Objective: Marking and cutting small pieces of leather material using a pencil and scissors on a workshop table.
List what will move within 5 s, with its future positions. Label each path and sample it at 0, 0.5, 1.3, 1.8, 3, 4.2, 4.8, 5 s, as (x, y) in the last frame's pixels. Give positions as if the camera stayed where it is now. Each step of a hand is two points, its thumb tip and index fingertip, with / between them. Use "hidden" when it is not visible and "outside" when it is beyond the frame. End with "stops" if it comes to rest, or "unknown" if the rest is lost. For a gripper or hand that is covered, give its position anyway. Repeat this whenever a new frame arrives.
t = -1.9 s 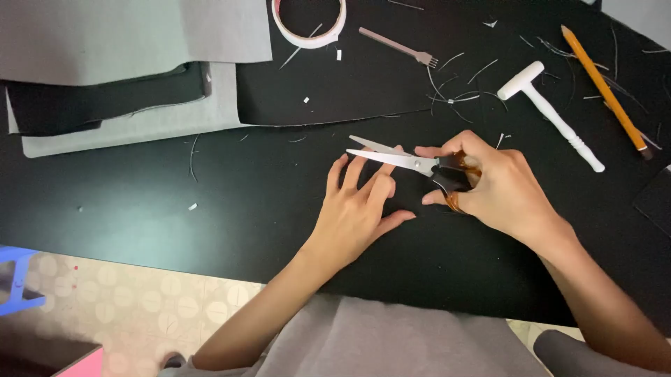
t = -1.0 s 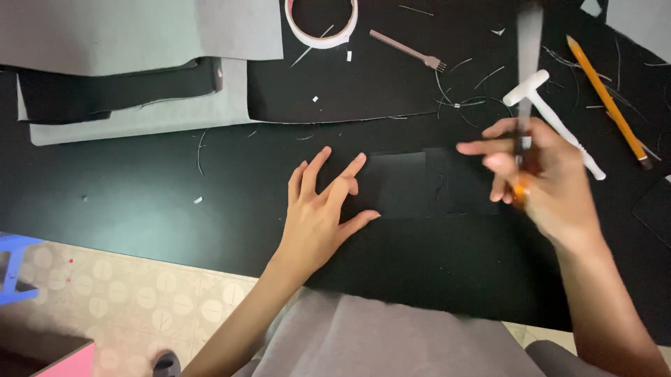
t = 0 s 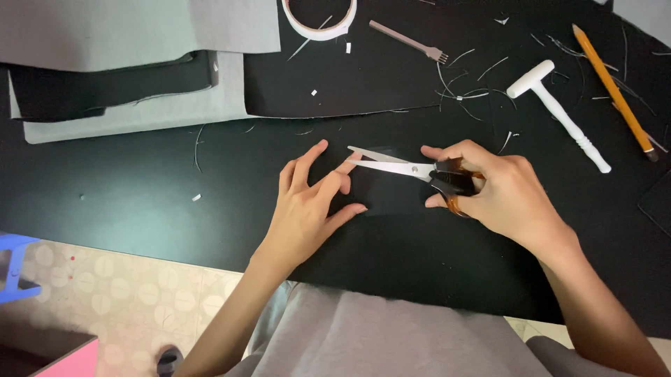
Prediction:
scissors with amber handles: (429, 172) (529, 115) (522, 109) stops
left hand: (361, 204)/(342, 193) (364, 203)/(335, 198) (363, 199)/(338, 196) (364, 201)/(337, 196) (359, 196)/(356, 166) stops
right hand: (432, 203)/(444, 169) (496, 153)/(501, 119) (472, 185)/(487, 152) (428, 205)/(422, 152) (434, 199)/(423, 153) stops

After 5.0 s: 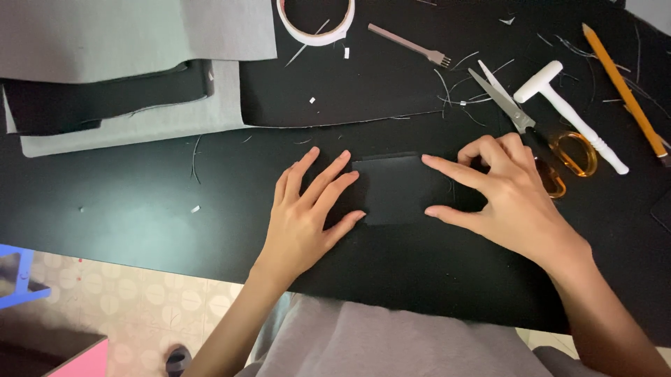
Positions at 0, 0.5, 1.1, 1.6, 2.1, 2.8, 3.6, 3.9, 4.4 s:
right hand: (434, 210)/(423, 162) (489, 180)/(508, 112) (434, 212)/(428, 177) (424, 213)/(425, 163) (429, 213)/(424, 160) stops

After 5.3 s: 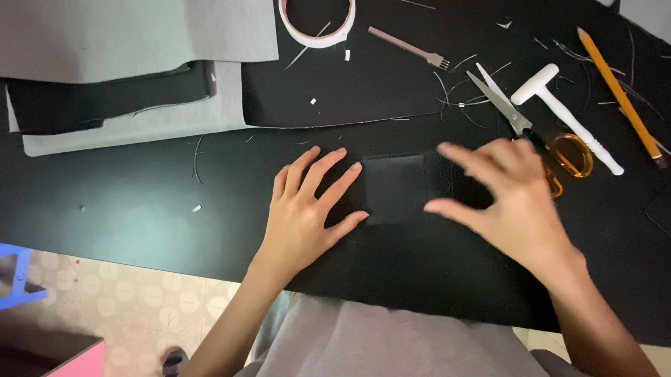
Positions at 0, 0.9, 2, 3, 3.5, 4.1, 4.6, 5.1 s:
yellow pencil: (621, 96) (621, 96) (634, 121) (465, 166) (465, 168) (529, 145) (541, 161) (543, 158)
small black leather rectangle: (392, 191) (392, 190) (393, 190) (388, 190) (387, 189) (391, 185) (423, 184) (438, 148)
left hand: (365, 208)/(358, 168) (364, 207)/(357, 170) (365, 206)/(358, 168) (358, 210)/(347, 159) (318, 184)/(318, 158) (357, 181)/(348, 179) (389, 171)/(374, 145) (418, 190)/(393, 182)
right hand: (432, 207)/(444, 148) (646, 93)/(655, 77) (626, 136)/(618, 130) (426, 212)/(447, 166) (424, 211)/(447, 164) (471, 166)/(515, 135) (513, 148)/(488, 146) (475, 164)/(515, 146)

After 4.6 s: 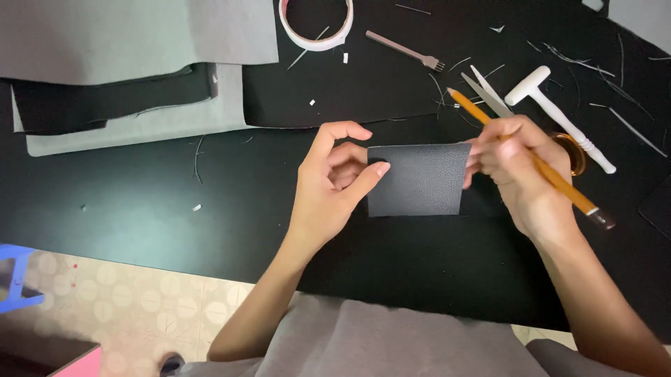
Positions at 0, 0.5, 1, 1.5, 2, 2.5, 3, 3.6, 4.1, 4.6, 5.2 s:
yellow pencil: (529, 158) (532, 155) (537, 159) (509, 172) (528, 149) (492, 178) (468, 174) (466, 178) (473, 175) (487, 168) (544, 162)
small black leather rectangle: (416, 180) (430, 145) (416, 187) (392, 168) (393, 177) (388, 179) (387, 181) (387, 181) (387, 181) (387, 180) (325, 154)
black leather panel with stitched pocket: (477, 203) (477, 203) (477, 203) (477, 203) (477, 203) (477, 203) (477, 203) (477, 203) (477, 203) (477, 203) (442, 194)
left hand: (383, 167)/(368, 142) (411, 186)/(387, 179) (387, 170)/(395, 168) (377, 161)/(360, 117) (376, 177)/(384, 146) (404, 241)/(413, 207) (402, 237)/(414, 207) (400, 235)/(413, 206) (401, 232)/(414, 207) (400, 233)/(413, 208) (357, 186)/(358, 174)
right hand: (502, 145)/(478, 143) (467, 161)/(504, 143) (500, 142)/(505, 154) (443, 188)/(480, 179) (474, 153)/(502, 150) (445, 201)/(467, 185) (429, 212)/(444, 179) (431, 215)/(436, 176) (439, 210)/(451, 179) (443, 201)/(466, 174) (484, 181)/(532, 173)

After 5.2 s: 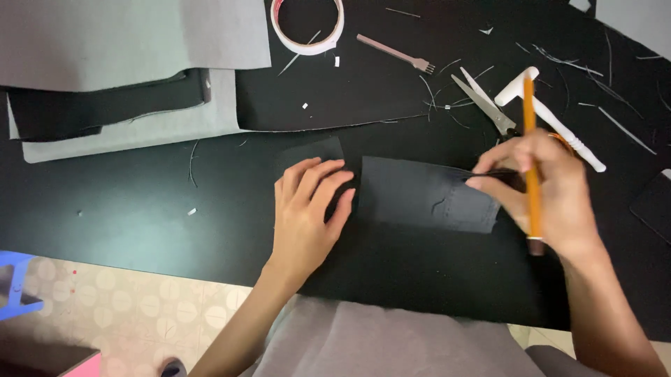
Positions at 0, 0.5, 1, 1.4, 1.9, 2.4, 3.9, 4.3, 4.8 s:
yellow pencil: (533, 162) (560, 162) (543, 143) (498, 187) (489, 188) (465, 165) (502, 158) (484, 168) (488, 166)
small black leather rectangle: (317, 157) (312, 165) (325, 173) (358, 182) (388, 174) (396, 185) stops
black leather panel with stitched pocket: (431, 196) (429, 190) (428, 182) stops
left hand: (349, 188)/(349, 177) (342, 180)/(374, 180) (341, 200)/(322, 148) (370, 205)/(351, 175) (402, 219)/(392, 177) (395, 206)/(397, 178) (394, 206)/(405, 177) stops
right hand: (475, 182)/(521, 173) (488, 176)/(548, 167) (469, 166)/(516, 165) (451, 218)/(476, 204) (442, 220)/(465, 204) (420, 212)/(446, 185) (451, 179)/(485, 163) (436, 189)/(471, 179) (447, 186)/(475, 177)

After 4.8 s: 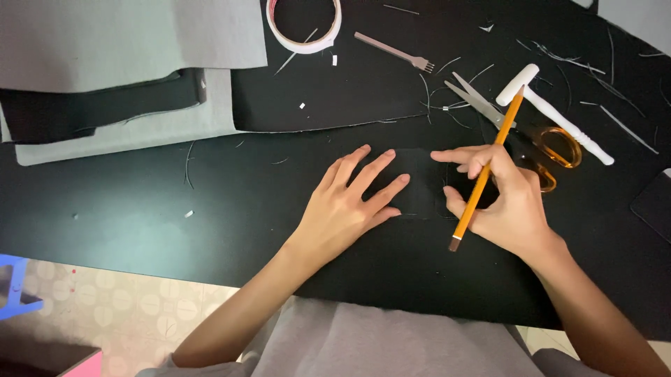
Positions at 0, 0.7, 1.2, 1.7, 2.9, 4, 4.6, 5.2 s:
yellow pencil: (489, 168) (469, 166) (464, 169) (463, 167) (464, 166) stops
left hand: (398, 208)/(404, 179) (396, 210)/(404, 179) (397, 208)/(404, 179) (396, 208)/(405, 178) (355, 201)/(356, 164) (358, 201)/(363, 172) (355, 202)/(371, 174) (357, 201)/(372, 175)
right hand: (446, 187)/(475, 179) (416, 213)/(456, 180) (415, 215)/(450, 179) (417, 214)/(448, 180) (416, 214)/(449, 179) (416, 213)/(454, 180) stops

